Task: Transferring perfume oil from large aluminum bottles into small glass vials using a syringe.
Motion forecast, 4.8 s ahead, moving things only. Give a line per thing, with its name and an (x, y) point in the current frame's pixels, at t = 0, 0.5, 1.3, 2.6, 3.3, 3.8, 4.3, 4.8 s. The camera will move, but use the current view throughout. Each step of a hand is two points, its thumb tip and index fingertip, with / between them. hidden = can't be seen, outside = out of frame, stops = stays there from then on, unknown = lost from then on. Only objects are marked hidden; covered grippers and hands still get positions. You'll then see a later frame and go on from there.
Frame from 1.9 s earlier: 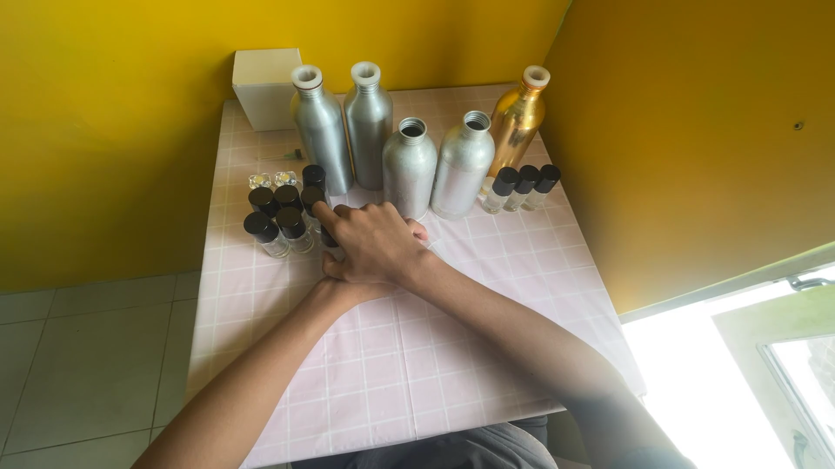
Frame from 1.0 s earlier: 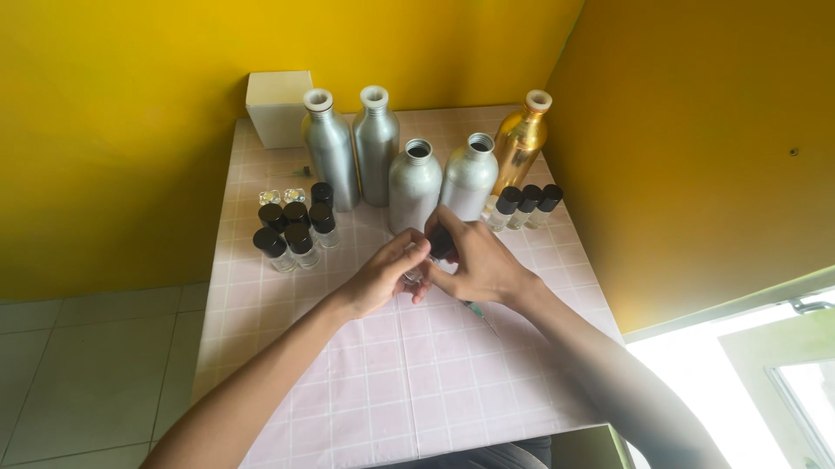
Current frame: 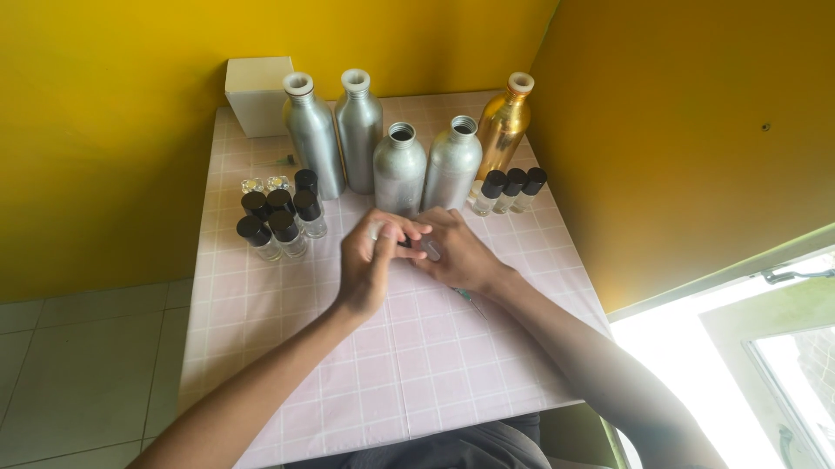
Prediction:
small clear glass vial: (378, 236) (390, 244) (397, 246) (394, 246) (391, 239) stops
black vial cap with thin tube: (406, 241) (386, 237) (357, 232) stops
plastic syringe with green needle hub: (444, 267) (444, 267) (438, 260) (435, 245) (449, 246) (477, 168) (512, 55) (511, 41)
left hand: (386, 218)/(402, 237) (410, 230)/(414, 250) (403, 217)/(414, 242) (403, 214)/(411, 236) (407, 224)/(409, 238) (409, 225)/(410, 238) stops
right hand: (410, 256)/(420, 246) (417, 264)/(428, 241) (437, 234)/(443, 237) (421, 233)/(412, 241) (436, 239)/(429, 240) (480, 147)/(460, 141) (541, 5)/(514, 15) outside/(530, 3)

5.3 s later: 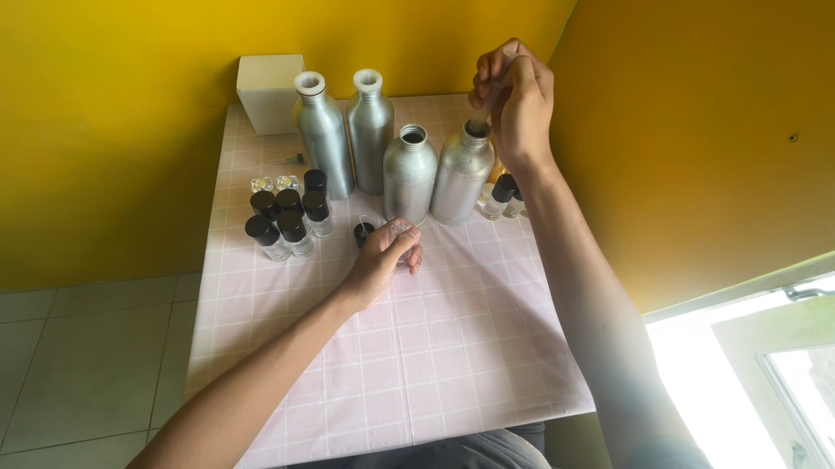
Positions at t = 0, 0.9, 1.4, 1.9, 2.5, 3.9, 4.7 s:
small clear glass vial: (402, 240) (401, 240) (403, 240) (406, 240) (411, 259) stops
left hand: (415, 236)/(415, 244) (415, 236)/(414, 246) (417, 236)/(415, 247) (419, 237)/(420, 247) (418, 234)/(427, 260) stops
right hand: (512, 64)/(498, 74) (499, 76)/(477, 82) (495, 67)/(476, 77) (502, 69)/(480, 83) (506, 76)/(486, 89) (506, 54)/(475, 68) (533, 45)/(499, 42)

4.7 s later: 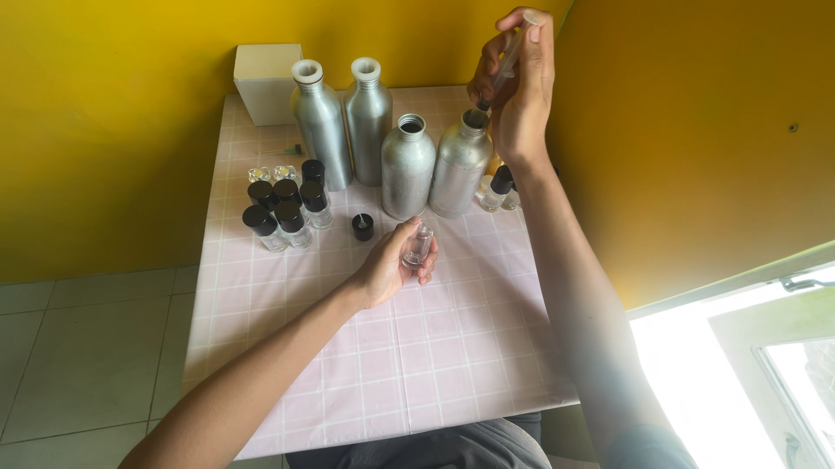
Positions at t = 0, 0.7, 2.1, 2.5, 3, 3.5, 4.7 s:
plastic syringe with green needle hub: (505, 68) (498, 72) (529, 51) (515, 112) (494, 168) (500, 171) (483, 176)
left hand: (416, 218)/(432, 251) (417, 219)/(433, 250) (416, 218)/(431, 251) (420, 221)/(433, 253) (427, 224)/(438, 253) (442, 236)/(446, 244) (423, 222)/(445, 251)
right hand: (536, 31)/(501, 29) (515, 51)/(494, 66) (547, 18)/(526, 3) (565, 77)/(517, 99) (553, 113)/(516, 170) (553, 121)/(524, 171) (512, 136)/(490, 164)

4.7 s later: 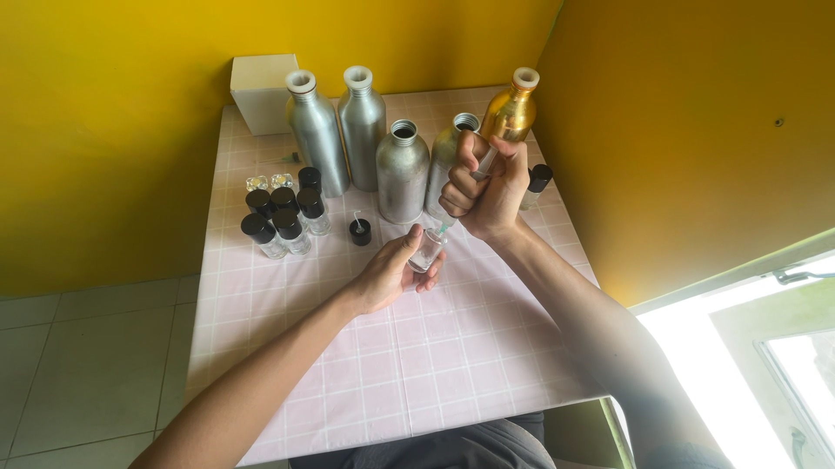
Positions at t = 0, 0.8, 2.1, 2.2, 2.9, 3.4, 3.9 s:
plastic syringe with green needle hub: (475, 179) (473, 178) (453, 181) (453, 179) (468, 169) (479, 167) (511, 87)
left hand: (417, 225)/(439, 254) (420, 226)/(446, 250) (425, 230)/(455, 260) (426, 231)/(455, 261) (423, 231)/(442, 256) (419, 227)/(444, 266) (420, 230)/(435, 256)
right hand: (502, 138)/(481, 166) (494, 142)/(479, 151) (461, 142)/(439, 145) (465, 140)/(441, 142) (514, 115)/(471, 150) (502, 123)/(494, 158) (540, 40)/(510, 52)

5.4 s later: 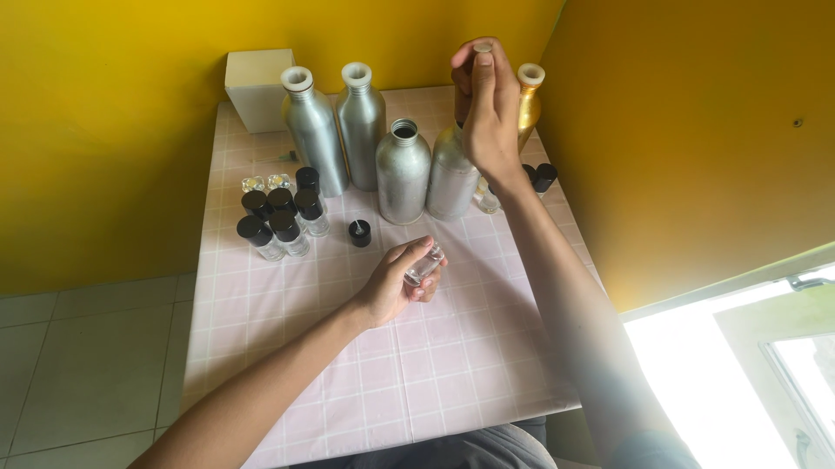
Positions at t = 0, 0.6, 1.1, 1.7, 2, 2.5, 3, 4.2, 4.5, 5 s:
plastic syringe with green needle hub: (475, 85) (477, 76) (489, 86) (480, 75) (478, 73) (490, 68) (498, 64) (502, 62) (569, 42) (500, 156)
left hand: (428, 240)/(440, 265) (428, 240)/(440, 266) (425, 240)/(437, 265) (427, 242)/(439, 266) (427, 241)/(439, 266) (427, 243)/(439, 267) (426, 243)/(439, 267) (428, 243)/(439, 266) (426, 241)/(439, 266) (407, 228)/(428, 255)
right hand: (487, 53)/(456, 65) (481, 47)/(466, 48) (517, 49)/(493, 61) (492, 44)/(467, 57) (494, 44)/(469, 53) (505, 37)/(482, 40) (525, 29)/(498, 34) (527, 21)/(496, 28) (632, 17)/(574, 19) (564, 89)/(525, 150)

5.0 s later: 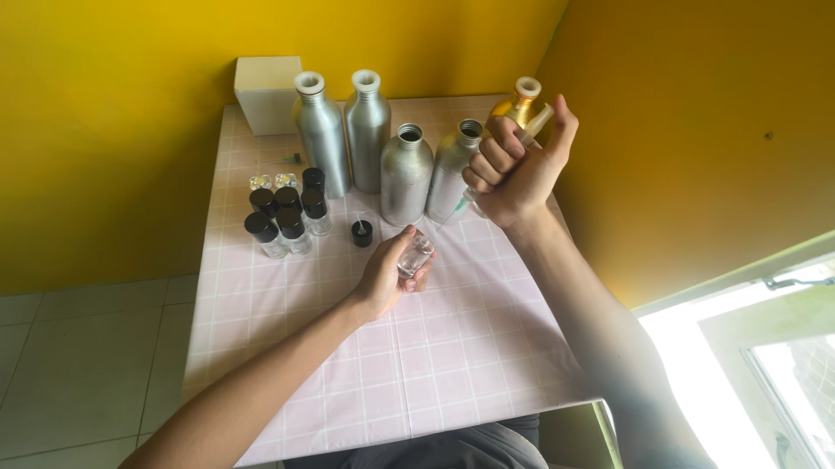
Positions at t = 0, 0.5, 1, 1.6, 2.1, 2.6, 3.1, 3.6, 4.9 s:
small clear glass vial: (415, 255) (421, 259) (434, 264) (431, 257) (434, 260) (436, 262) (436, 263) (438, 263) (446, 270)
plastic syringe with green needle hub: (505, 158) (506, 177) (499, 191) (503, 190) (501, 191) (502, 192) (502, 191) (495, 195) (481, 199)
left hand: (412, 226)/(431, 253) (420, 230)/(437, 257) (444, 247)/(442, 253) (448, 254)/(449, 251) (432, 232)/(451, 265) (444, 249)/(441, 256) (438, 240)/(453, 268) (437, 236)/(452, 264) (444, 246)/(458, 274)
right hand: (567, 97)/(529, 153) (571, 126)/(534, 175) (549, 139)/(523, 188) (546, 144)/(526, 184) (542, 148)/(523, 174) (543, 150)/(525, 166) (540, 152)/(524, 160) (528, 156)/(516, 157) (503, 165)/(487, 168)

